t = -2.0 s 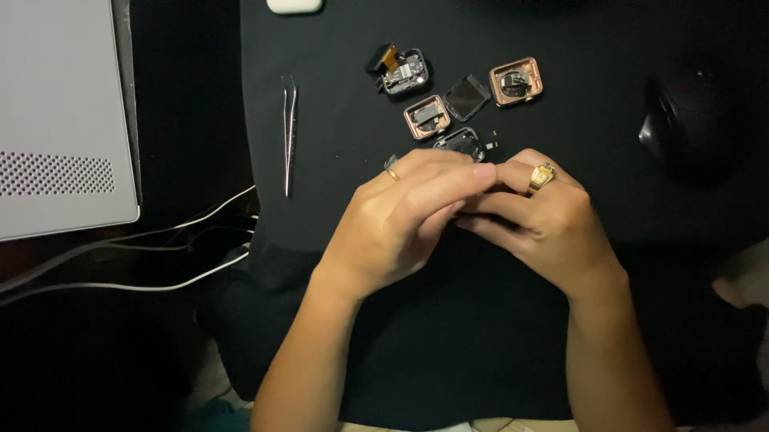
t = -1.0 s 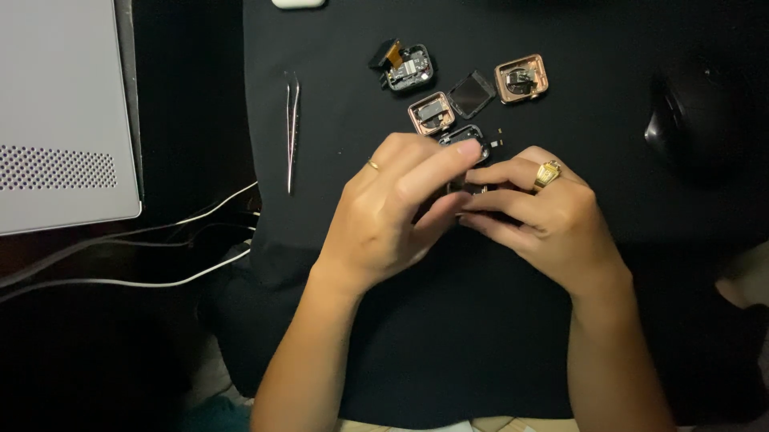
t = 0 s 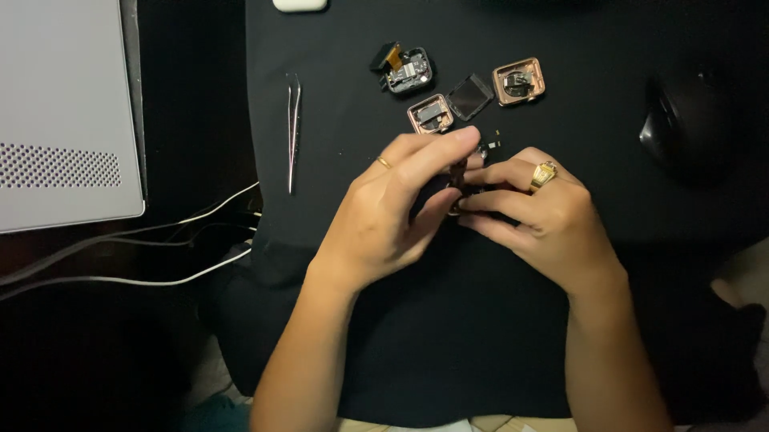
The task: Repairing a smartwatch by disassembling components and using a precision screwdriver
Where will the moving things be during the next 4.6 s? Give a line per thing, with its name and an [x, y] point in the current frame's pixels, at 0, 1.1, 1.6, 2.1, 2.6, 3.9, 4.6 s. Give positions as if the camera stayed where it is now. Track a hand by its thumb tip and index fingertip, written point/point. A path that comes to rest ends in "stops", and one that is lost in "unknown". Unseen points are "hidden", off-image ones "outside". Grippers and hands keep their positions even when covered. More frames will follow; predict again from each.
black precision screwdriver: [458, 170] [454, 170] [452, 173] [453, 174] [453, 176] [374, 131] [385, 131]
left hand: [452, 185]/[465, 140] [455, 187]/[457, 138] [458, 187]/[456, 137] [457, 183]/[457, 139] [460, 186]/[458, 137] [400, 162]/[379, 110] [389, 141]/[387, 114]

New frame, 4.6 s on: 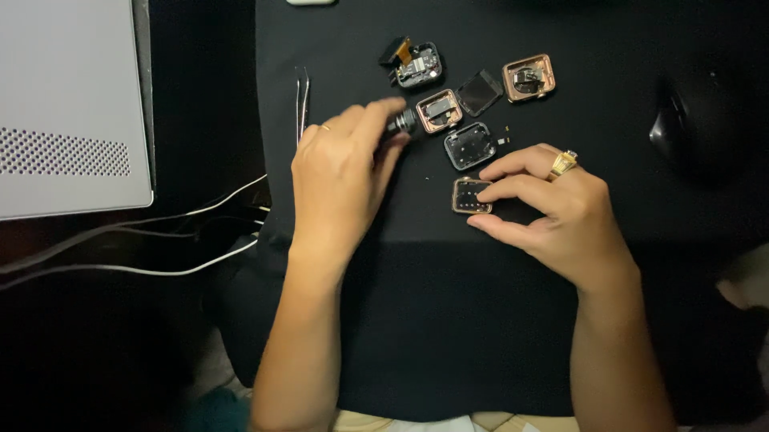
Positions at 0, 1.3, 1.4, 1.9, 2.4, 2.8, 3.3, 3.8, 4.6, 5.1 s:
black precision screwdriver: [395, 125] [446, 153] [446, 153] [478, 182] [478, 179] [472, 174] [472, 166] stops
left hand: [399, 136]/[398, 108] [463, 177]/[435, 122] [466, 176]/[431, 123] [466, 180]/[491, 150] [472, 178]/[493, 140] [476, 175]/[486, 138] [464, 173]/[486, 130] [472, 175]/[477, 130] [472, 175]/[482, 131] [463, 180]/[482, 129]
right hand: [468, 215]/[482, 199] [471, 210]/[491, 200] [470, 210]/[491, 201] [472, 203]/[493, 198] stops

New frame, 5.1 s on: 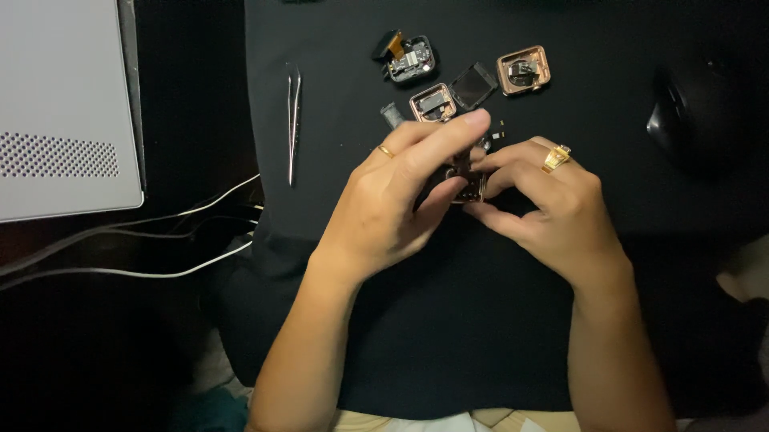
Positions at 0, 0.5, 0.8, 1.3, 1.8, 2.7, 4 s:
black precision screwdriver: [463, 158] [458, 158] [457, 156] [457, 157] [457, 159] [409, 130] [350, 110]
left hand: [457, 176]/[473, 124] [462, 172]/[467, 118] [458, 169]/[465, 115] [463, 169]/[458, 116] [466, 169]/[462, 115] [446, 168]/[373, 76] [384, 129]/[363, 96]

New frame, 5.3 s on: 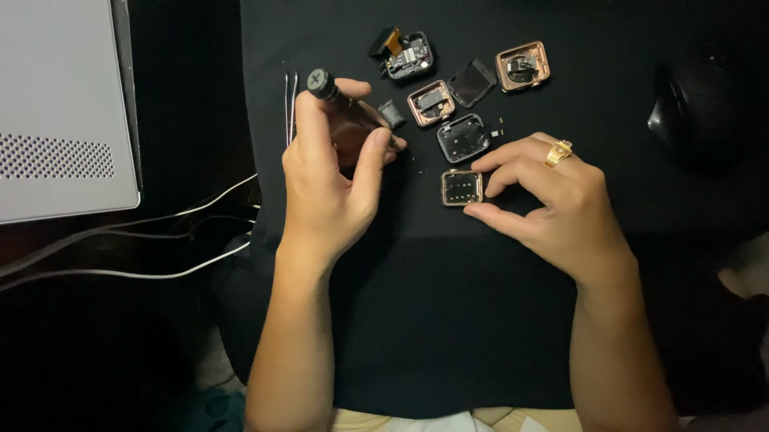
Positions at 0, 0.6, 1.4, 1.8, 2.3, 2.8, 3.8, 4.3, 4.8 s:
black precision screwdriver: [351, 108] [436, 134] [461, 157] [466, 164] [473, 174] [467, 170] [464, 161] [469, 173] [466, 168]
left hand: [382, 128]/[362, 98] [457, 168]/[420, 93] [455, 177]/[463, 124] [471, 167]/[500, 145] [462, 171]/[490, 130] [471, 164]/[477, 127] [464, 173]/[475, 120] [474, 170]/[487, 129] [470, 166]/[478, 127]

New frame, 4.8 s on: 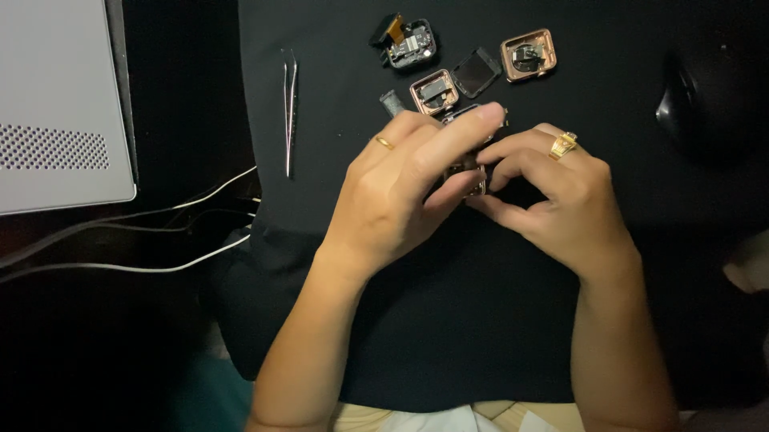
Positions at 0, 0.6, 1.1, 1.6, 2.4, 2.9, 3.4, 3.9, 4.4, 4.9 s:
black precision screwdriver: [470, 157] [465, 148] [467, 149] [467, 149] [455, 143] [455, 140] [470, 155] stops
left hand: [474, 155]/[484, 114] [469, 162]/[471, 102] [467, 160]/[475, 106] [465, 162]/[475, 105] [468, 154]/[449, 109] [468, 158]/[445, 101] [466, 160]/[478, 111] [467, 168]/[478, 116] [477, 163]/[470, 117] [475, 165]/[476, 112]

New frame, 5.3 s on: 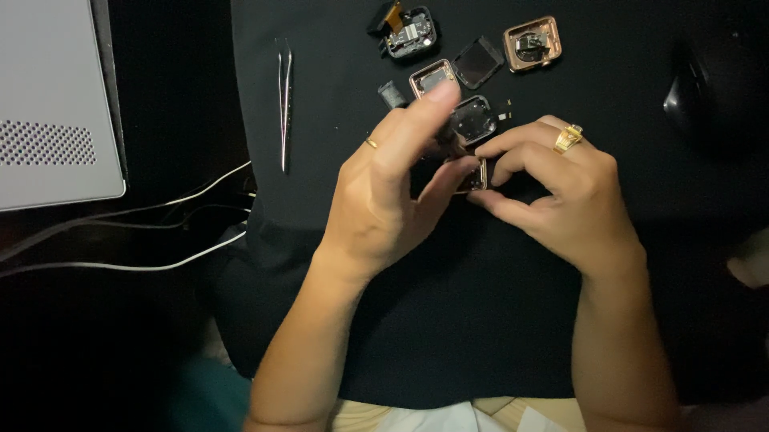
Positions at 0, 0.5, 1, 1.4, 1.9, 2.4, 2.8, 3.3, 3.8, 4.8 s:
black precision screwdriver: [448, 138] [491, 164] [496, 174] [397, 107] [394, 112] [347, 126] [440, 129] [445, 131] hidden hidden
left hand: [467, 156]/[432, 103] [459, 175]/[502, 98] [460, 146]/[511, 105] [393, 123]/[384, 35] [396, 127]/[389, 47] [377, 142]/[403, 115] [479, 162]/[425, 83] [484, 161]/[437, 91] [486, 166]/[523, 130] [496, 169]/[521, 119]
right hand: [468, 189]/[501, 183] [469, 185]/[492, 170] [469, 185]/[500, 161] [464, 190]/[512, 186] [465, 189]/[513, 185] [465, 189]/[511, 182] [471, 187]/[511, 181] [474, 185]/[511, 182] [474, 189]/[514, 184] [474, 193]/[514, 188]

